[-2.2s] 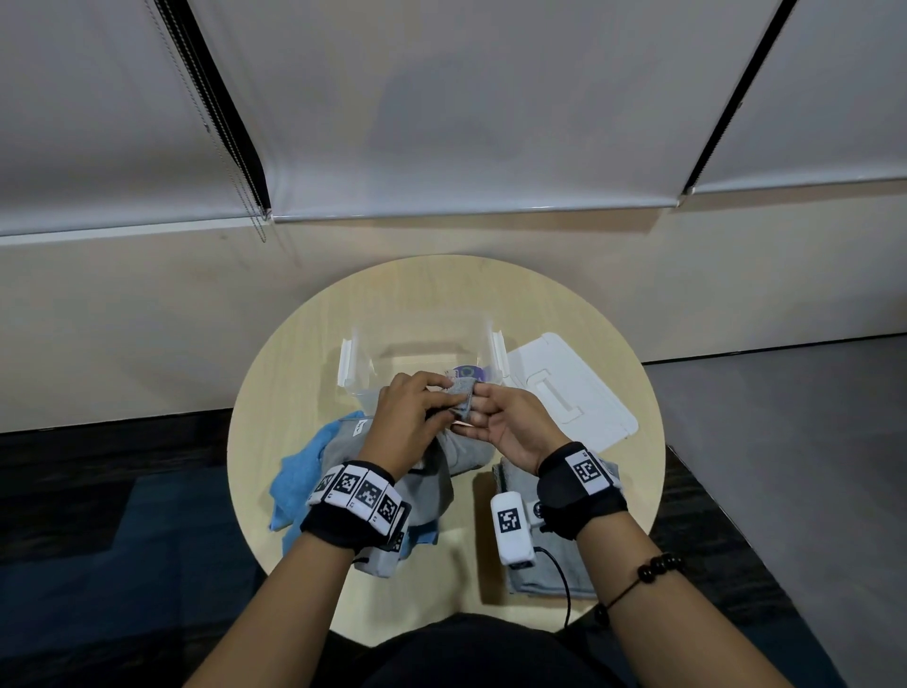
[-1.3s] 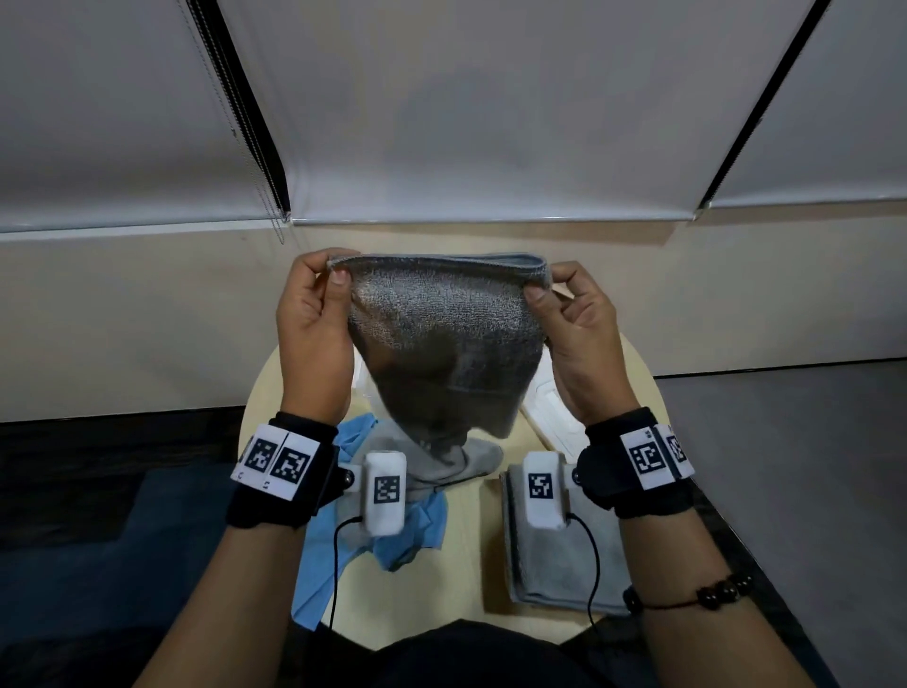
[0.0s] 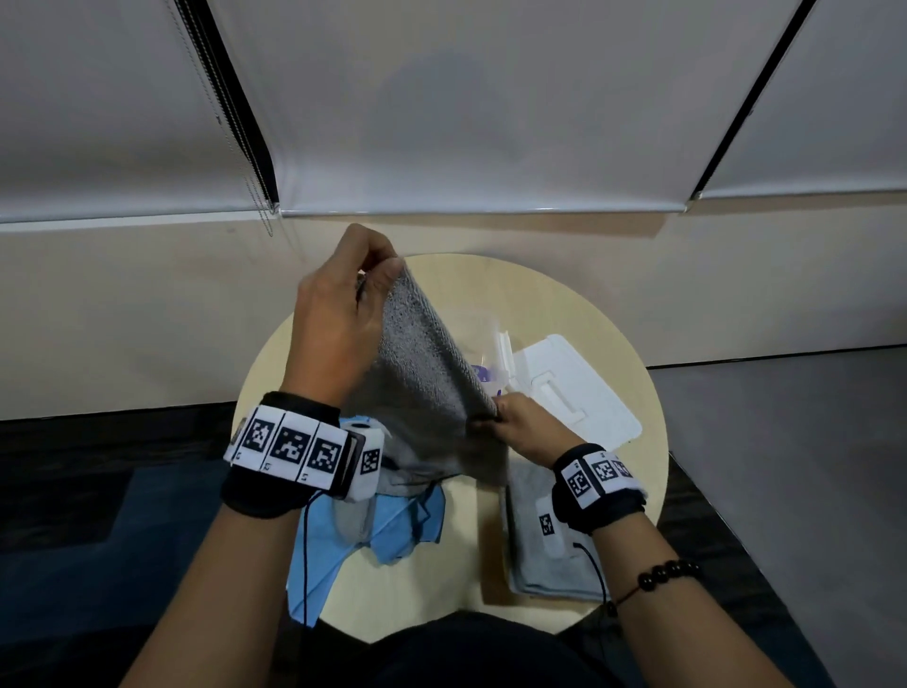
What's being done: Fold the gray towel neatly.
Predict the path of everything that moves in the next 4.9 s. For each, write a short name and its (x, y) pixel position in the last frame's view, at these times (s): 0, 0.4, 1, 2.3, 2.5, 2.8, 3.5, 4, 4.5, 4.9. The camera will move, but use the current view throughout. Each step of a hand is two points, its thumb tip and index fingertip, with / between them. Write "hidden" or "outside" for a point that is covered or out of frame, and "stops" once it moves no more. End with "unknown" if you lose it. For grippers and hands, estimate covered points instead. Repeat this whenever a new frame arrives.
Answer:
gray towel: (422, 386) (413, 390) (437, 393) (414, 342) (401, 339) (432, 331) (451, 401) (420, 338) (399, 356) (443, 385)
left hand: (397, 256)/(385, 262) (403, 265)/(395, 269) (459, 335)/(456, 335) (374, 269)/(366, 271) (352, 263)/(343, 262) (343, 292)/(330, 275) (462, 336)/(464, 331) (367, 273)/(370, 276) (341, 266)/(343, 274) (370, 308)/(366, 318)
right hand: (472, 426)/(478, 436) (491, 433)/(493, 430) (486, 398)/(494, 362) (484, 366)/(470, 372) (471, 364)/(482, 370) (504, 319)/(519, 296) (454, 355)/(476, 329) (494, 381)/(479, 386) (453, 372)/(453, 355) (513, 342)/(505, 339)

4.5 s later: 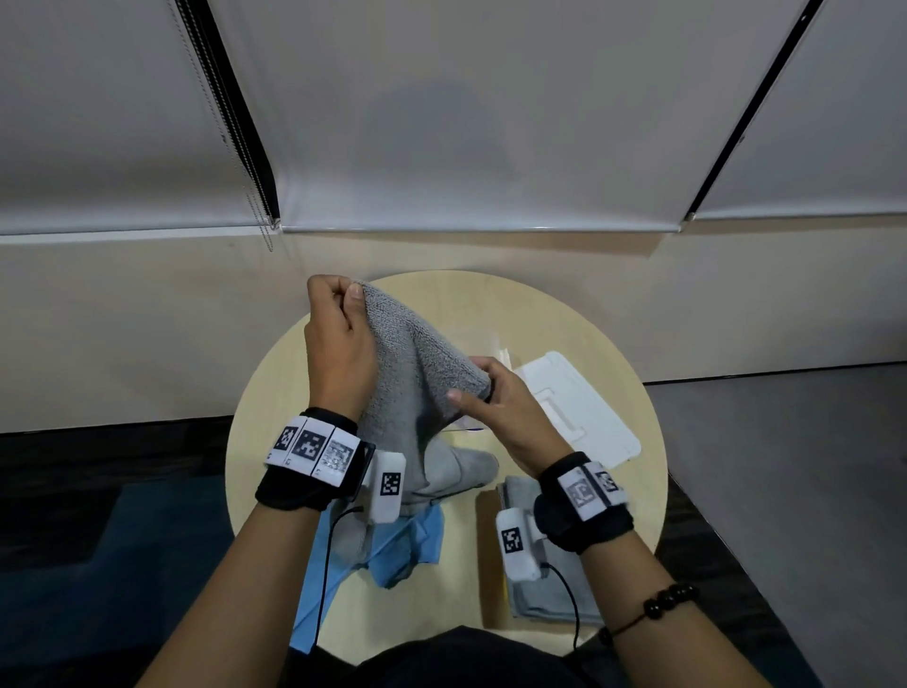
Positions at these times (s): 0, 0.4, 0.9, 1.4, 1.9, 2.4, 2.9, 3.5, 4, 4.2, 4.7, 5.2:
gray towel: (411, 380) (453, 409) (547, 501) (600, 544) (602, 549) (602, 552) (592, 553) (574, 552) stops
gray towel: (432, 475) (432, 475) (432, 475) (432, 475) (432, 475) (432, 475) (432, 475) (512, 524) (520, 544) (514, 540) (465, 551) (469, 507)
left hand: (349, 287)/(350, 294) (376, 327)/(371, 338) (468, 433)/(465, 438) (522, 487)/(517, 502) (524, 531)/(501, 511) (515, 542)/(506, 528) (534, 581)/(519, 507) (421, 492)/(425, 457) (402, 427)/(406, 429) (424, 404)/(427, 404) (344, 407)/(369, 401) (351, 366)/(349, 365)
right hand: (458, 392)/(457, 374) (518, 362)/(509, 359) (591, 456)/(586, 457) (617, 500)/(625, 517) (622, 532)/(628, 544) (623, 532)/(625, 561) (570, 550)/(570, 507) (549, 517)/(544, 490) (453, 474)/(461, 442) (444, 435)/(447, 412) (504, 429)/(482, 424) (518, 410)/(494, 420)

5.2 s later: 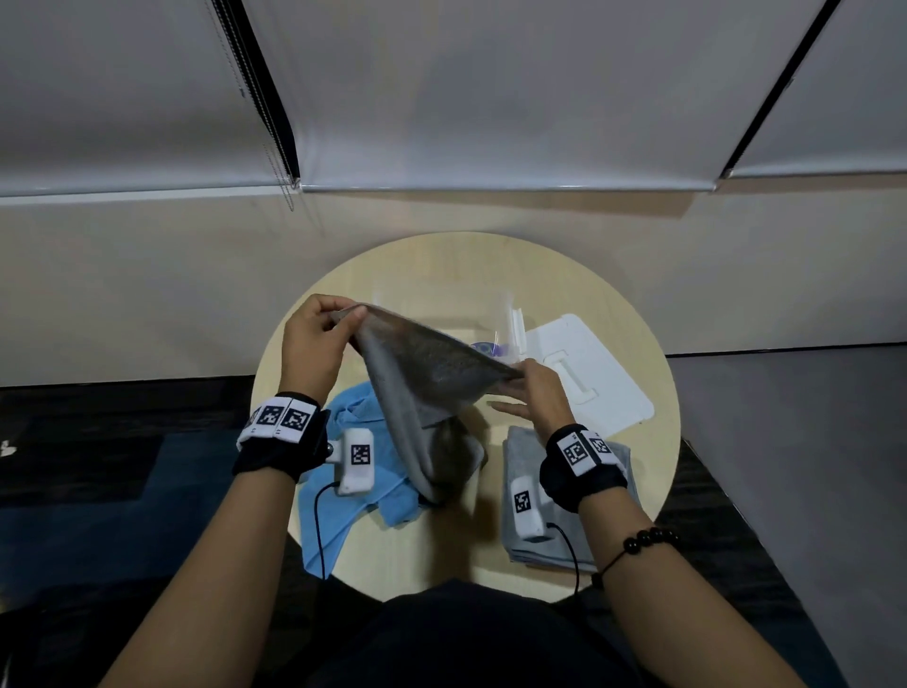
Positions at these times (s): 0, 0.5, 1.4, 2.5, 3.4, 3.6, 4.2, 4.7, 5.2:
gray towel: (425, 394) (457, 412) (461, 428) (437, 398) (446, 344) (463, 376) (458, 372) (411, 334) (398, 306)
left hand: (359, 312)/(356, 311) (445, 346)/(447, 355) (457, 357)/(452, 359) (400, 304)/(394, 299) (379, 279)/(378, 264) (449, 292)/(450, 283) (437, 278)/(434, 277) (399, 208)/(392, 209) (405, 175)/(396, 177)
right hand: (524, 363)/(500, 373) (510, 370)/(518, 323) (484, 399)/(470, 380) (478, 369)/(467, 381) (489, 296)/(493, 296) (467, 317)/(471, 314) (474, 348)/(476, 353) (476, 406)/(470, 382) (467, 392)/(461, 412)

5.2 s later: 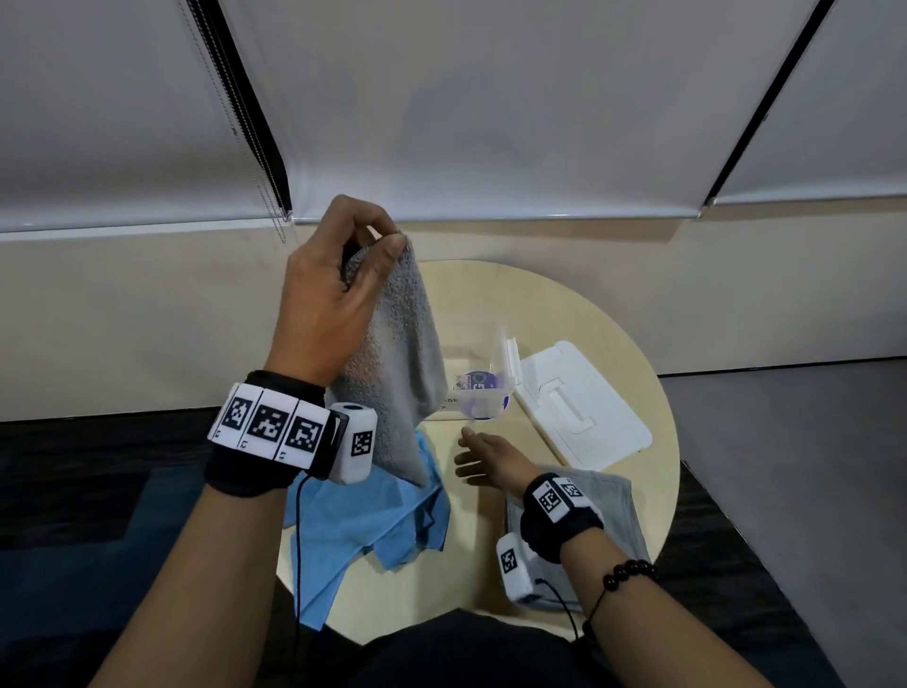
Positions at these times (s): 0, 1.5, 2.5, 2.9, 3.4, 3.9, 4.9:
gray towel: (394, 355) (405, 360) (388, 362) (386, 347) (398, 371) (452, 437) (455, 391)
left hand: (401, 227)/(391, 230) (396, 214)/(384, 212) (332, 204)/(322, 202) (323, 209)/(325, 192) (293, 258)/(289, 265) (452, 397)/(448, 401) (464, 403)/(457, 381)
right hand: (464, 428)/(459, 448) (461, 425)/(456, 412) (499, 395)/(497, 395) (502, 403)/(509, 401) (505, 403)/(506, 413) (464, 401)/(448, 406) (479, 395)/(450, 384)

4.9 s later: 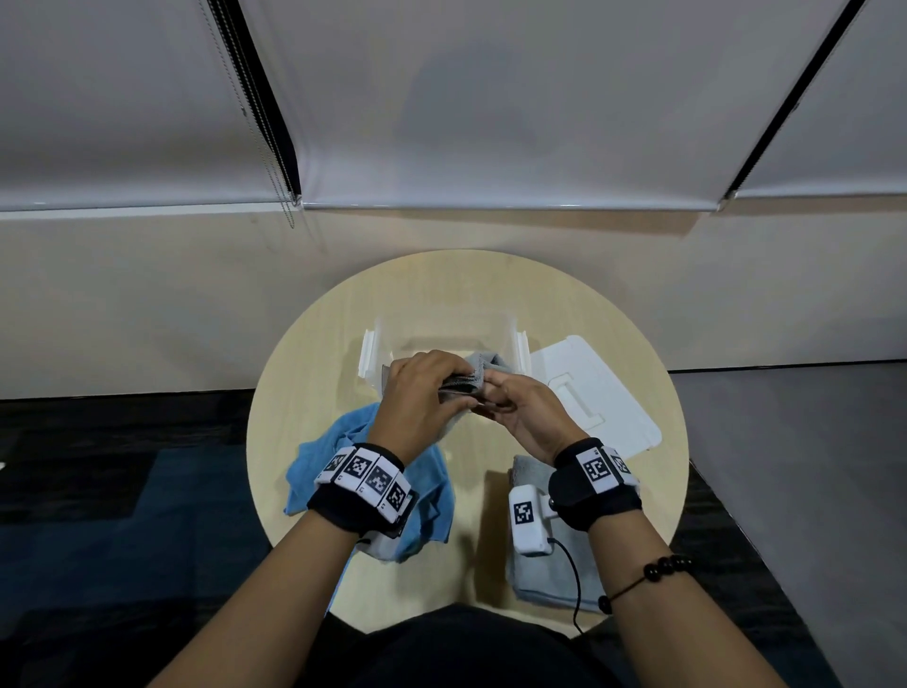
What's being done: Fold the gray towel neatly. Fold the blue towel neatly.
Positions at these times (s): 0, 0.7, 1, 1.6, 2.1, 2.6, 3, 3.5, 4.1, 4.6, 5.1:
gray towel: (465, 386) (433, 383) (449, 423) (489, 404) (573, 505) (605, 533) (613, 533) (607, 536) (611, 520) (580, 533) (580, 533)
left hand: (474, 398)/(468, 376) (360, 325)/(370, 310) (431, 350)/(429, 320) (411, 324)/(414, 341) (486, 416)/(482, 427) (524, 469)/(508, 487) (533, 493)/(522, 485) (581, 568)/(554, 488) (586, 556)/(556, 477) (471, 455)/(477, 439) (355, 448)/(365, 440)
right hand: (490, 391)/(460, 378) (486, 364)/(481, 343) (460, 374)/(469, 365) (535, 387)/(521, 376) (612, 447)/(611, 462) (636, 502)/(641, 521) (631, 510)/(641, 518) (613, 509)/(609, 480) (586, 501)/(593, 465) (538, 460)/(528, 447) (448, 471)/(433, 469)

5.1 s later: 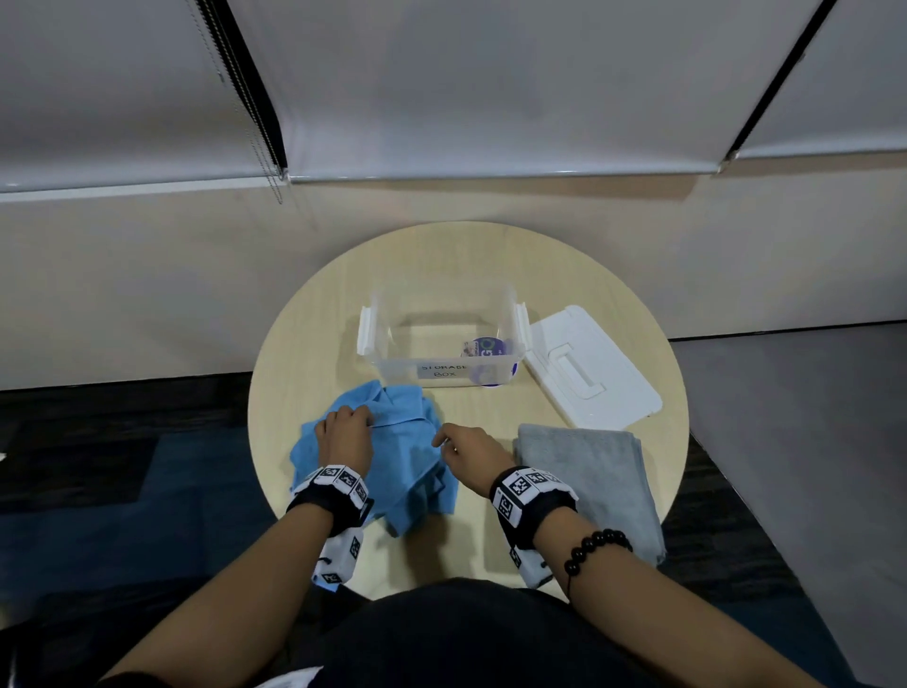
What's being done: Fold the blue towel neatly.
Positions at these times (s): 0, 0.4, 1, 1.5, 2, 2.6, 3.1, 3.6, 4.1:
blue towel: (380, 457) (401, 457) (411, 431) (454, 427) (471, 451) (469, 402) (465, 409) (474, 438) (468, 422)
left hand: (358, 425)/(368, 417) (386, 381)/(392, 383) (407, 360)/(405, 354) (284, 306)/(294, 310) (454, 402)/(470, 371) (377, 324)/(381, 318) (418, 330)/(420, 335) (487, 372)/(484, 376) (448, 347)/(462, 344)
right hand: (452, 444)/(437, 443) (421, 407)/(417, 397) (472, 371)/(459, 370) (544, 385)/(544, 383) (485, 379)/(468, 386) (549, 359)/(550, 370) (509, 383)/(524, 389) (501, 383)/(481, 372) (515, 370)/(504, 362)

